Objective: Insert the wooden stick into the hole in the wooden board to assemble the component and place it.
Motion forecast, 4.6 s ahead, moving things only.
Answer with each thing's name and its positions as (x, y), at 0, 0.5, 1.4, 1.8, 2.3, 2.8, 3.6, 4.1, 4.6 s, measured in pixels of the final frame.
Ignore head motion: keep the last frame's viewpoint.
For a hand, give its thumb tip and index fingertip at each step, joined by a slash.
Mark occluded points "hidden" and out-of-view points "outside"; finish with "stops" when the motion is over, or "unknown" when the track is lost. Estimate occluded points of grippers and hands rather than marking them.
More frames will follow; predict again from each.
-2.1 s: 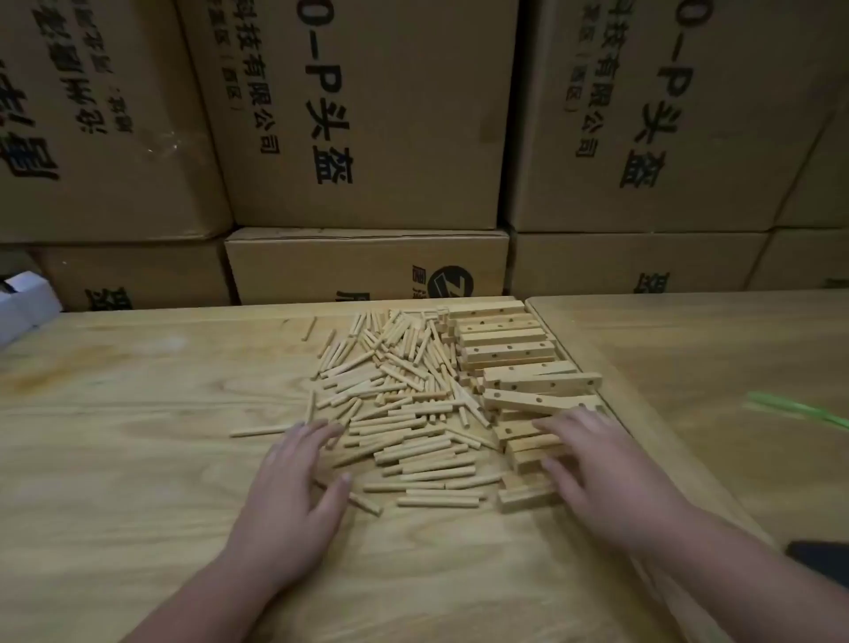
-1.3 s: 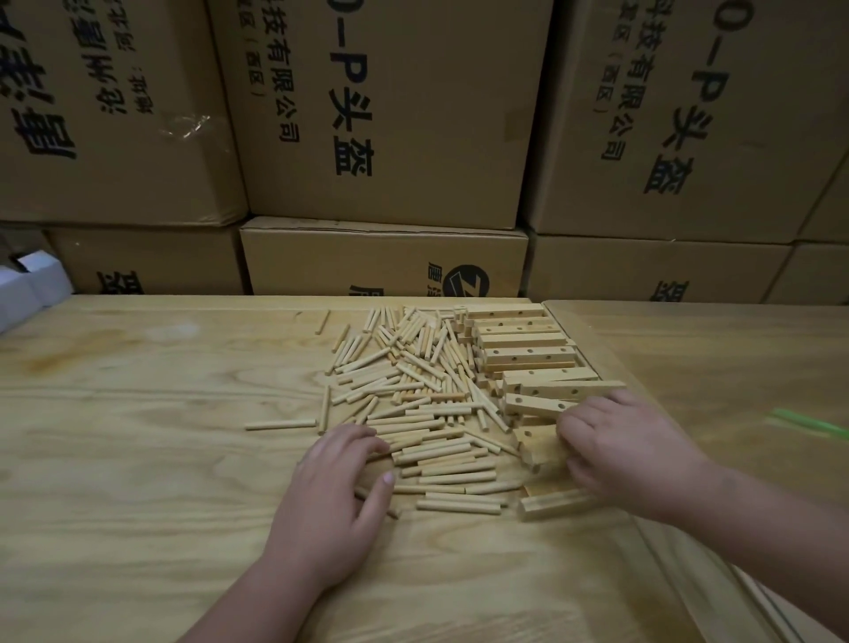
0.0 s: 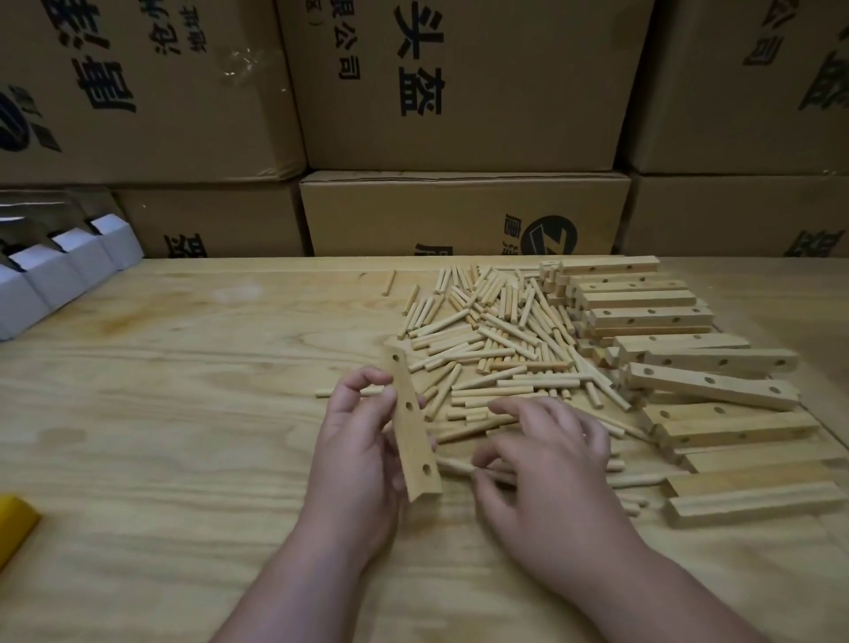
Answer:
wooden bar with holes: (413, 424) (393, 393) (424, 469) (438, 485) (446, 488) (455, 476) (435, 440) (426, 433) (430, 443)
wooden dowel: (478, 472) (531, 393) (515, 409) (523, 410) (526, 413) (532, 407) (482, 352) (477, 350) (495, 368)
wooden dowel: (543, 492) (543, 492) (543, 492) (543, 492) (543, 492) (543, 492) (565, 489) (602, 349) (507, 423)
left hand: (395, 394)/(393, 379) (405, 386)/(438, 398) (423, 385)/(467, 412) (451, 395)/(477, 426) (452, 405)/(482, 421) (470, 428)/(495, 418) (433, 399)/(453, 393) (418, 386)/(449, 393) (426, 393)/(457, 402)
right hand: (473, 477)/(477, 478) (539, 417)/(538, 412) (528, 420)/(520, 405) (540, 412)/(530, 411) (542, 414)/(530, 409) (548, 398)/(537, 413) (559, 496)/(585, 488) (611, 386)/(599, 382) (520, 450)/(509, 434)

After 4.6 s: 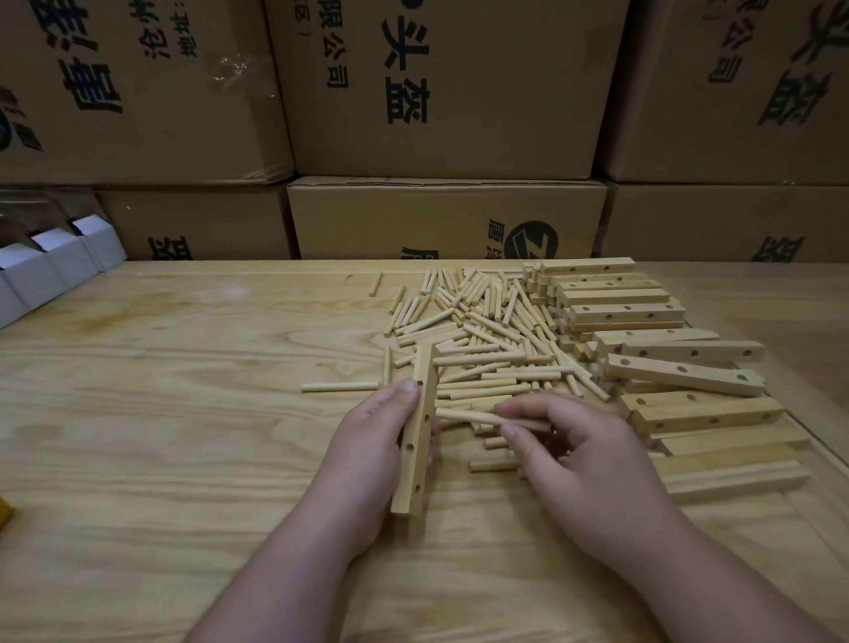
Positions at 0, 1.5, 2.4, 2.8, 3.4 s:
wooden bar with holes: (415, 430) (420, 417) (416, 392) (426, 396) (425, 393)
wooden dowel: (479, 358) (485, 351) (413, 304) (403, 314) (421, 317)
wooden dowel: (492, 419) (482, 413) (450, 345) (450, 365) (466, 370)
wooden dowel: (552, 470) (552, 470) (544, 380) (525, 403) (516, 411)
left hand: (411, 382)/(442, 390) (413, 389)/(440, 376) (417, 386)/(422, 359) (432, 396)/(424, 354) (438, 402)/(425, 359)
right hand: (503, 433)/(492, 416) (512, 404)/(504, 405) (549, 386)/(543, 383) (541, 408)/(534, 397) (518, 415)/(510, 413)

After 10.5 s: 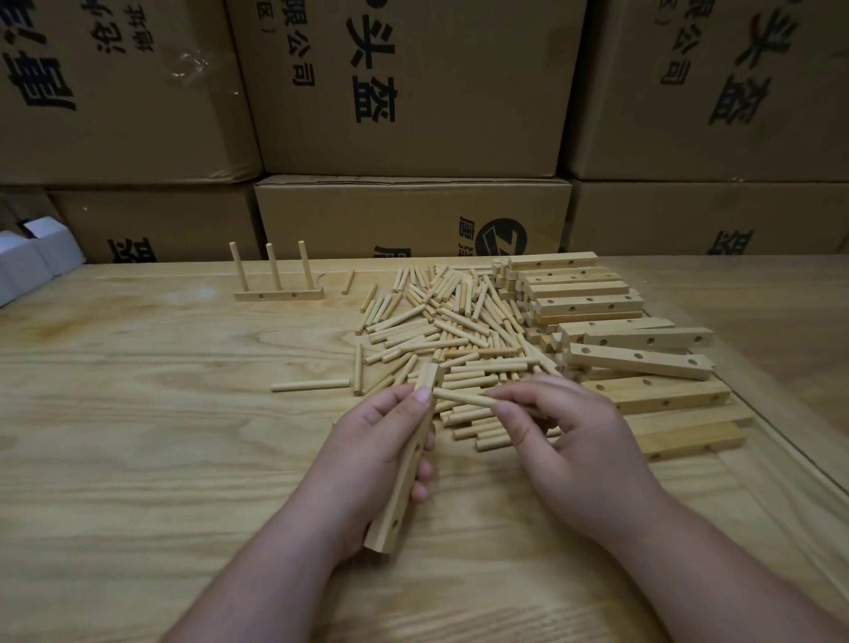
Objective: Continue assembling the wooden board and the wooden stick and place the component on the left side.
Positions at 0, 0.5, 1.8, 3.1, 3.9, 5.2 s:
wooden bar with holes: (402, 459) (426, 475) (415, 519) (396, 419) (414, 428) (382, 410)
wooden dowel: (478, 399) (497, 403) (482, 425) (445, 332) (487, 360) (398, 317)
wooden dowel: hidden hidden hidden (511, 409) (476, 437) (410, 378)
left hand: (432, 393)/(445, 400) (447, 403)/(455, 415) (436, 386)/(449, 440) (387, 377)/(428, 405) (415, 380)/(446, 412) (374, 388)/(420, 376)
right hand: (500, 406)/(487, 393) (490, 412)/(486, 393) (476, 425)/(467, 429) (508, 413)/(497, 409) (461, 441)/(448, 423) (502, 443)/(498, 437)

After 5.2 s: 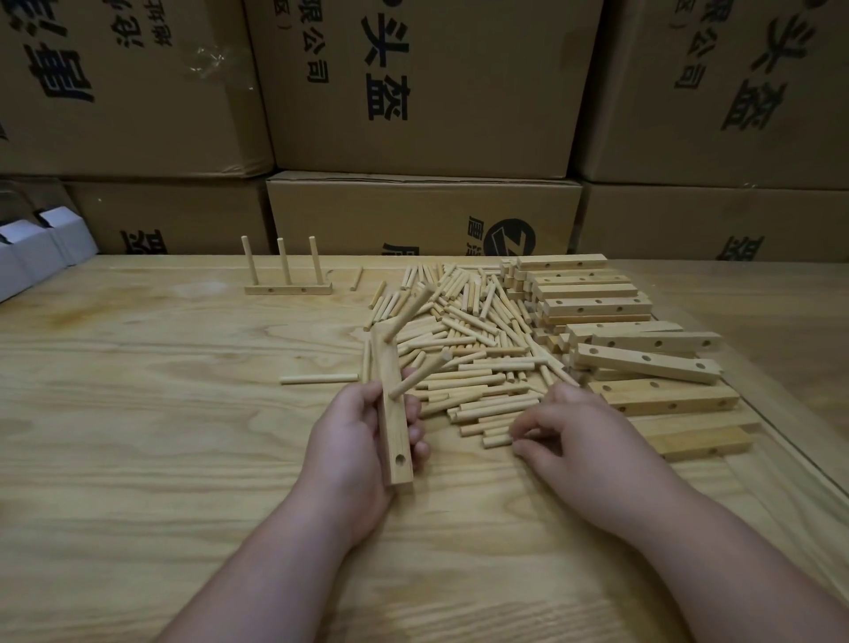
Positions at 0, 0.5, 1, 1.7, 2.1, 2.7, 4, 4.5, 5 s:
wooden bar with holes: (391, 404) (396, 400) (400, 398) (400, 389) (406, 378) (408, 379) (280, 362) (272, 307) (277, 296)
wooden dowel: (409, 313) (446, 323) (453, 323) (461, 320) (475, 323) (442, 298) (215, 354) (224, 279) (240, 268)
wooden dowel: (419, 374) (450, 380) (456, 383) (462, 386) (469, 395) (469, 358) (284, 319) (263, 276) (276, 269)
wooden dowel: (507, 439) (473, 439) (457, 459) (456, 460) (447, 465) (490, 413) (344, 286) (305, 270) (315, 268)
left hand: (384, 383)/(429, 372) (394, 374)/(428, 373) (394, 369)/(429, 369) (390, 364)/(432, 362) (401, 363)/(435, 364) (415, 366)/(429, 353) (315, 365)/(335, 358) (302, 356)/(351, 346) (309, 357)/(354, 340)
right hand: (509, 441)/(505, 435) (467, 441)/(468, 442) (450, 470)/(433, 455) (440, 469)/(421, 450) (436, 466)/(420, 464) (470, 424)/(481, 371) (352, 343)/(337, 321) (309, 302)/(317, 294) (319, 299)/(323, 303)

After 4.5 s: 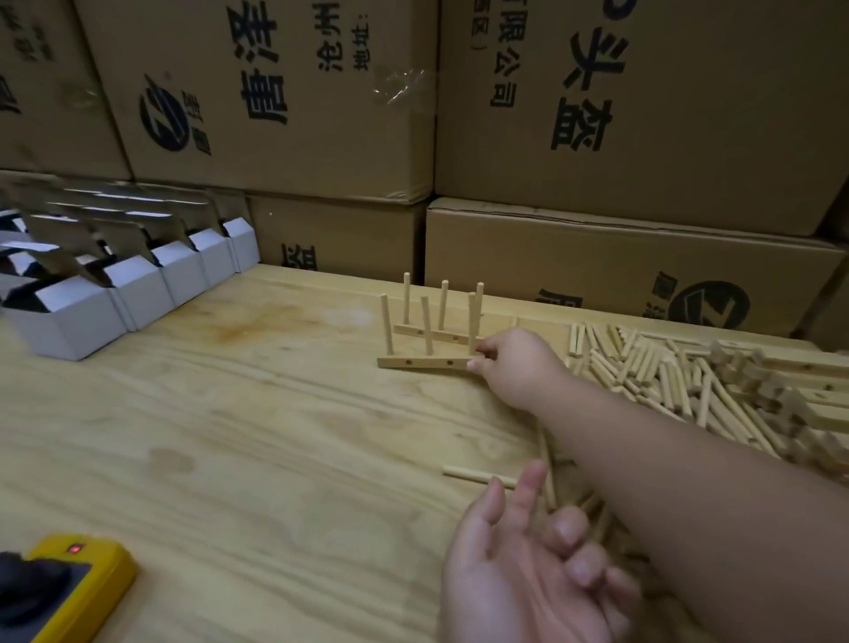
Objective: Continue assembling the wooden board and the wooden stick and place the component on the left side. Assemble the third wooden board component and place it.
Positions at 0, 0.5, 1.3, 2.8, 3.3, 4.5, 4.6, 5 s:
wooden bar with holes: (431, 362) (435, 348) (446, 336) (523, 395) stops
wooden dowel: (387, 325) (402, 312) (414, 299) (492, 353) stops
wooden dowel: (427, 326) (439, 317) (447, 305) (525, 357) stops
wooden dowel: (472, 323) (481, 321) (483, 312) (565, 362) stops
left hand: (504, 475)/(557, 464) (512, 478)/(565, 460) (530, 493)/(575, 473) (645, 556)/(657, 520) outside (735, 622)/(757, 610) (740, 620)/(750, 613) outside
right hand: (469, 359)/(474, 348) (475, 354)/(478, 358) (482, 338)/(487, 343) outside outside outside outside outside

